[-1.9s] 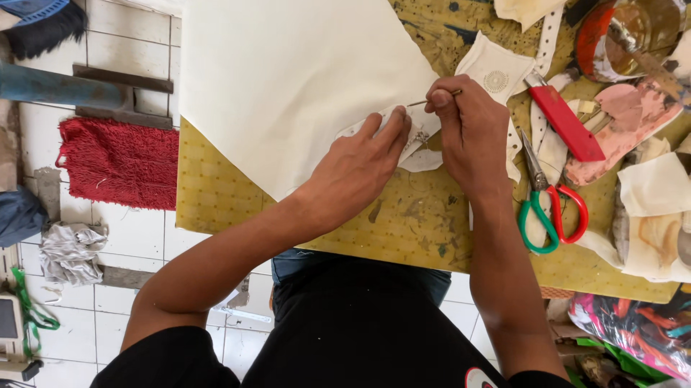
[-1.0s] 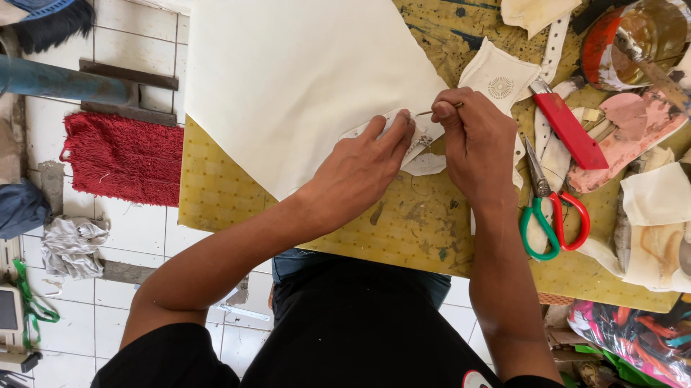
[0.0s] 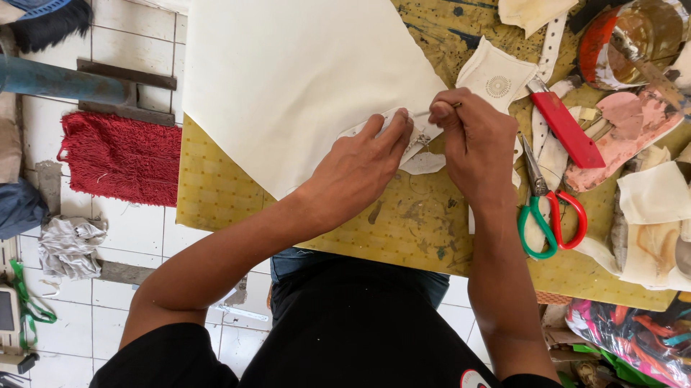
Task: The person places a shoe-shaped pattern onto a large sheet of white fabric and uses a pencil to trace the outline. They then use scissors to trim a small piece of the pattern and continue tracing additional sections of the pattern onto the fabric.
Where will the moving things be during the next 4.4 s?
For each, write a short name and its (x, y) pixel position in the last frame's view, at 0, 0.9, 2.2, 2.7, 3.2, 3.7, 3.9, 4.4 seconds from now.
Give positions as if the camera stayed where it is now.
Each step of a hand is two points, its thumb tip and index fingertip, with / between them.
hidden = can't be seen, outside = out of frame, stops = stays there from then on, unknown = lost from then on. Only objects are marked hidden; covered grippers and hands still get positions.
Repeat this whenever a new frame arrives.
thin brass-colored marking pen: (437, 110) (516, 96) (420, 144) (408, 219) (382, 298) (362, 347) (359, 352) hidden
scissors with red and green handles: (545, 202) (545, 202) (545, 202) (547, 198) (563, 250) (429, 292) (428, 293) (416, 304)
left hand: (381, 153)/(401, 126) (387, 159)/(411, 126) (413, 178)/(418, 137) (387, 232)/(411, 226) (379, 307)/(407, 288) (395, 346)/(402, 341) (389, 350)/(395, 348) (376, 343)/(388, 348)
right hand: (436, 100)/(433, 119) (526, 105)/(494, 106) (420, 148)/(414, 159) (544, 251)/(567, 216) (541, 308)/(587, 262) (379, 368)/(436, 292) (379, 363)/(436, 295) (377, 382)/(420, 304)

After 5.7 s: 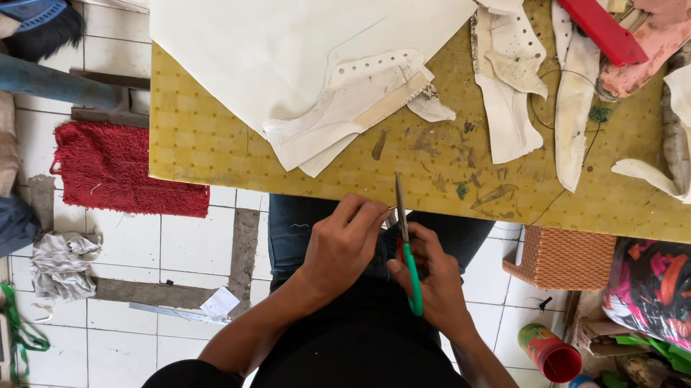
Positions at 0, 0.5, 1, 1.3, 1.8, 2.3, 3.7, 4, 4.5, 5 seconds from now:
thin brass-colored marking pen: (389, 210) (386, 207) hidden hidden hidden hidden hidden hidden (410, 208) (388, 236)
scissors with red and green handles: (407, 246) (416, 251) (422, 258) (414, 251) (417, 255) (407, 246) (519, 161) (519, 113) stops
left hand: (384, 209)/(386, 210) (372, 209)/(382, 207) (374, 207)/(382, 207) (375, 207)/(383, 205) (372, 211)/(384, 208) (367, 211)/(381, 208) (371, 224)/(389, 204) (386, 216)/(398, 208) (388, 213)/(403, 209) (367, 237)/(378, 235)
right hand: (389, 262)/(402, 228) (398, 268)/(409, 226) (403, 268)/(417, 230) (394, 260)/(406, 225) (399, 258)/(401, 229) (393, 252)/(392, 242) (503, 188)/(524, 141) (511, 142)/(535, 98) (426, 213)/(424, 207) (405, 230)/(418, 244)

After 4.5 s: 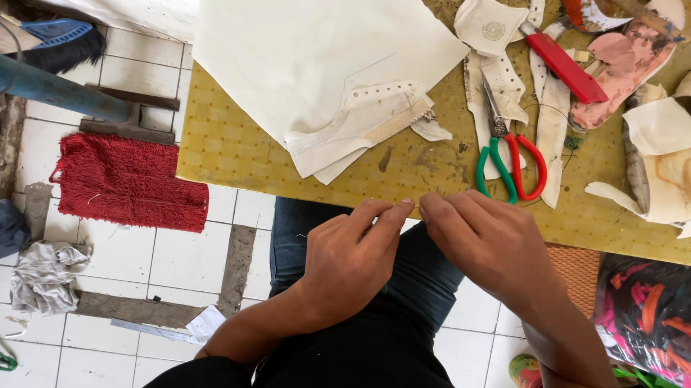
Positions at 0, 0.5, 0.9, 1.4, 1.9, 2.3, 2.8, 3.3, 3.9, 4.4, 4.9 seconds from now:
thin brass-colored marking pen: (416, 205) (395, 232) (380, 254) (363, 267) (357, 276) (356, 248) (323, 205) hidden hidden hidden hidden
white shoe-shaped pattern piece with eyelets: (361, 126) (361, 126) (361, 126) (361, 126) (361, 126) (361, 126) (361, 126) (365, 121) (379, 122) stops
left hand: (397, 209)/(410, 204) (377, 231)/(387, 228) (361, 254)/(369, 252) (345, 271)/(351, 268) (341, 272)/(351, 272) (335, 250)/(349, 251) (325, 214)/(314, 177) (352, 133)/(369, 119) (383, 122)/(369, 92) (378, 110)/(369, 90) (381, 111)/(368, 88)
right hand: (429, 210)/(427, 205) (409, 228)/(420, 241) (393, 250)/(408, 266) (380, 268)/(386, 271) (369, 273)/(379, 288) (371, 246)/(381, 271) (341, 217)/(335, 207) (410, 123)/(412, 111) (394, 116)/(386, 77) (394, 122)/(388, 80) (391, 128)/(395, 78)

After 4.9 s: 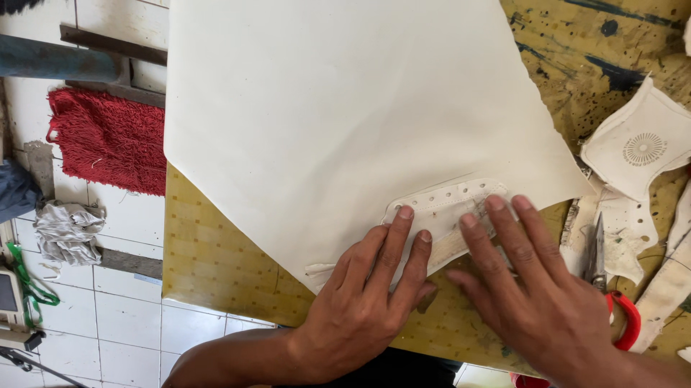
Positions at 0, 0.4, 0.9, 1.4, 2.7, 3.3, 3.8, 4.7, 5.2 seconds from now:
left hand: (440, 281)/(424, 233) (446, 281)/(427, 231) (448, 282)/(428, 229) (445, 277)/(428, 230) (434, 283)/(412, 234) (435, 280)/(412, 232) (441, 263)/(447, 216) (447, 255)/(462, 214) (456, 236)/(475, 205)
right hand: (446, 275)/(468, 219) (441, 273)/(467, 202) (444, 267)/(466, 199) (446, 271)/(464, 200) (445, 268)/(465, 202) (446, 265)/(466, 202) (446, 267)/(467, 201) (454, 265)/(468, 201) (493, 269)/(520, 198)

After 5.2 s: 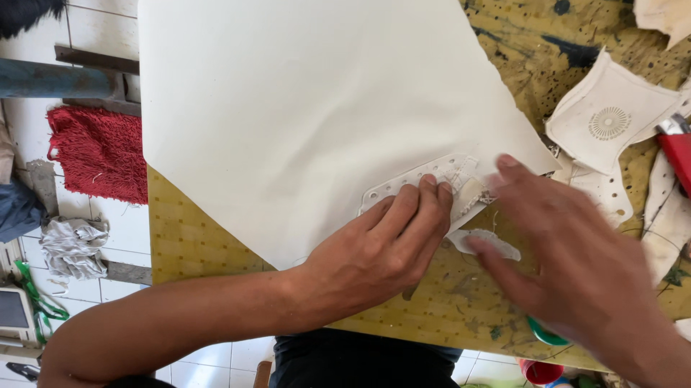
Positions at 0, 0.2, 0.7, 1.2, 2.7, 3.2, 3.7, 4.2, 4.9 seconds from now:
thin brass-colored marking pen: hidden hidden hidden hidden (519, 169) (509, 175) (507, 173) (581, 176) (630, 171)
right hand: (471, 247)/(490, 174) (574, 208)/(558, 180) (473, 197)/(469, 166) (475, 199)/(469, 164) (501, 167)/(493, 170) (483, 176)/(481, 168) (482, 173)/(483, 169) (569, 184)/(543, 186) (640, 183)/(618, 169)

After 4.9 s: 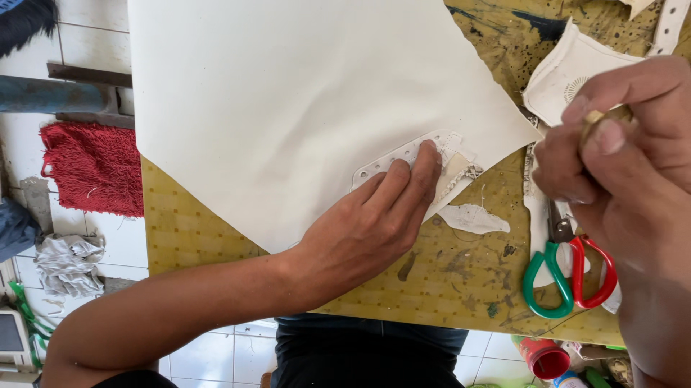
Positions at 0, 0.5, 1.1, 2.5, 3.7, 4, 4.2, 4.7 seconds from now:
thin brass-colored marking pen: (588, 121) (530, 220) (519, 214) (542, 153) (546, 154) (550, 144) (547, 146) (554, 143)
left hand: (409, 198)/(435, 157) (404, 199)/(436, 161) (404, 198)/(437, 162) (409, 189)/(427, 171) stops
right hand: (598, 129)/(579, 121) (541, 221)/(535, 215) (553, 220)/(546, 231) (541, 147)/(527, 149) (543, 146)/(533, 153) (561, 128)/(541, 140) (557, 132)/(532, 148) (557, 129)/(539, 143)

